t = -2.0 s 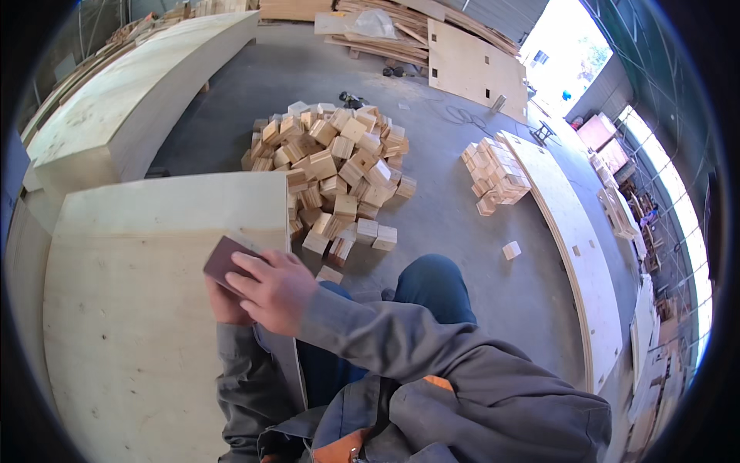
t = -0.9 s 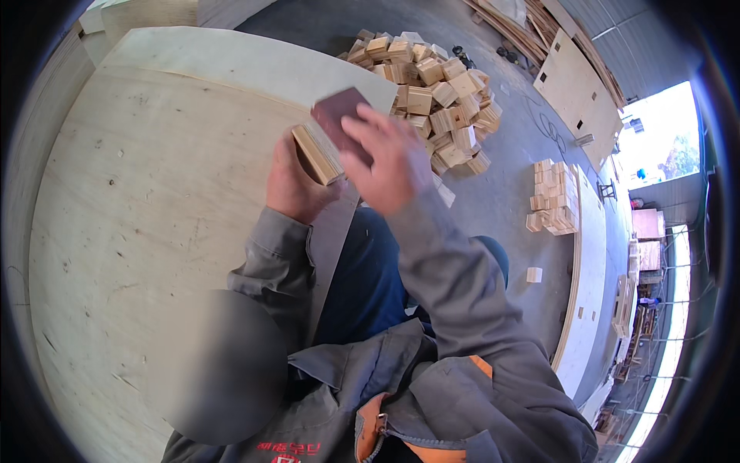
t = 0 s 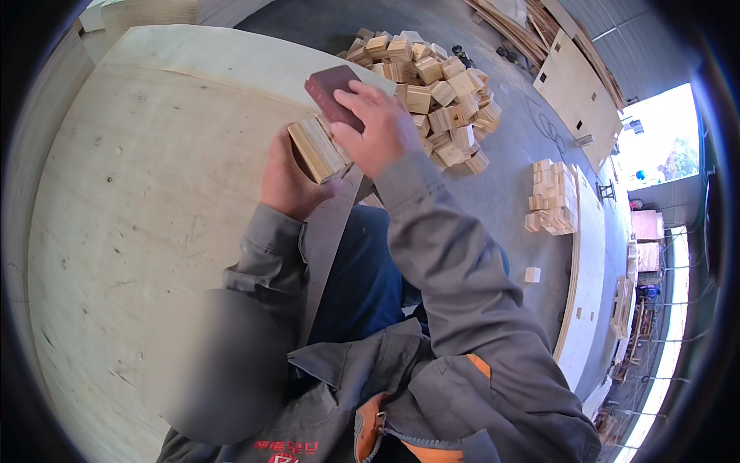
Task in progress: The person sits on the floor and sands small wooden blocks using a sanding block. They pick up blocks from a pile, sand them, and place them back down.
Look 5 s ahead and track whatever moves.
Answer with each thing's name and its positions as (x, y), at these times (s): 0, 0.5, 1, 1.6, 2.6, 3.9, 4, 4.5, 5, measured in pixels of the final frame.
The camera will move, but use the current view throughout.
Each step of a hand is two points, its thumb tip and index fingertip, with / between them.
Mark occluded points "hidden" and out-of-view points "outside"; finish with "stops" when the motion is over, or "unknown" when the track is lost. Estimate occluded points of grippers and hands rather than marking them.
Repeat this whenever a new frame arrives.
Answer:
dark red sanding block: (339, 97) (348, 128) (384, 177) (356, 130) (380, 157) (398, 147) (399, 148) (394, 151) (377, 170)
left hand: (337, 175)/(308, 130) (332, 177)/(302, 130) (336, 179)/(307, 130) (335, 179)/(304, 129) (333, 180)/(304, 131) (335, 185)/(298, 126) (336, 185)/(299, 124) (338, 184)/(310, 119) (333, 179)/(281, 126)
right hand: (340, 129)/(341, 97) (351, 159)/(348, 124) (380, 213)/(387, 175) (356, 165)/(355, 127) (378, 192)/(376, 155) (386, 175)/(406, 142) (387, 177)/(407, 144) (382, 180)/(403, 146) (371, 207)/(383, 169)

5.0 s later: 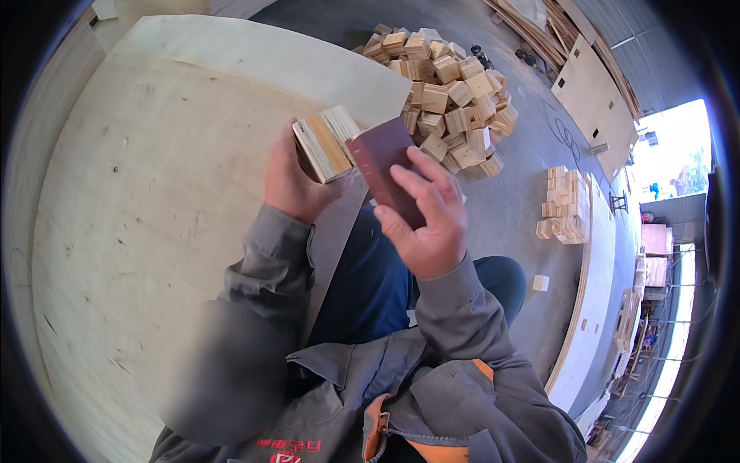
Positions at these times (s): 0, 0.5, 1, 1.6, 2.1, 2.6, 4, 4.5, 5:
dark red sanding block: (390, 171) (336, 93) (371, 117) (361, 128) stops
layered wooden block: (327, 144) (327, 148) (298, 131) (311, 155) (410, 151) (459, 310) (553, 262) stops
left hand: (345, 177)/(293, 119) (345, 178)/(312, 124) (322, 154)/(284, 118) (306, 186)/(296, 130) (310, 174)/(288, 115) (289, 148)/(277, 123) (284, 157)/(271, 128) (314, 175)/(303, 142) (326, 183)/(315, 150)
right hand: (382, 210)/(396, 171) (339, 124)/(345, 91) (363, 146)/(379, 114) (354, 219)/(381, 132) (449, 208)/(488, 159) (467, 310)/(466, 309) (427, 311)/(420, 317) (485, 234)/(483, 234) (448, 187)/(460, 175)

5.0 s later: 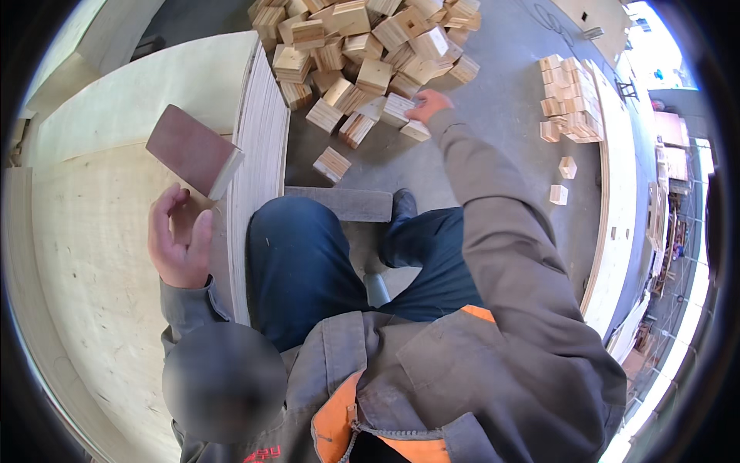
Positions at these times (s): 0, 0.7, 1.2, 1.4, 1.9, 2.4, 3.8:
dark red sanding block: (193, 152) (193, 152) (193, 152) (193, 152) (193, 152) (193, 152) (246, 124)
layered wooden block: (332, 164) (330, 166) (336, 163) (346, 161) (330, 120) (197, 166) (162, 189)
left hand: (201, 214)/(176, 186) (198, 242)/(166, 209) (199, 235)/(169, 204) (194, 227)/(171, 197) (189, 200)/(163, 175) (174, 233)/(146, 160) (164, 228)/(127, 171)
right hand: (402, 116)/(416, 96) (329, 189)/(347, 161) (339, 187)/(353, 164) (343, 179)/(367, 166) (329, 154)/(364, 128) (213, 220)/(233, 148) (261, 163)/(277, 108)

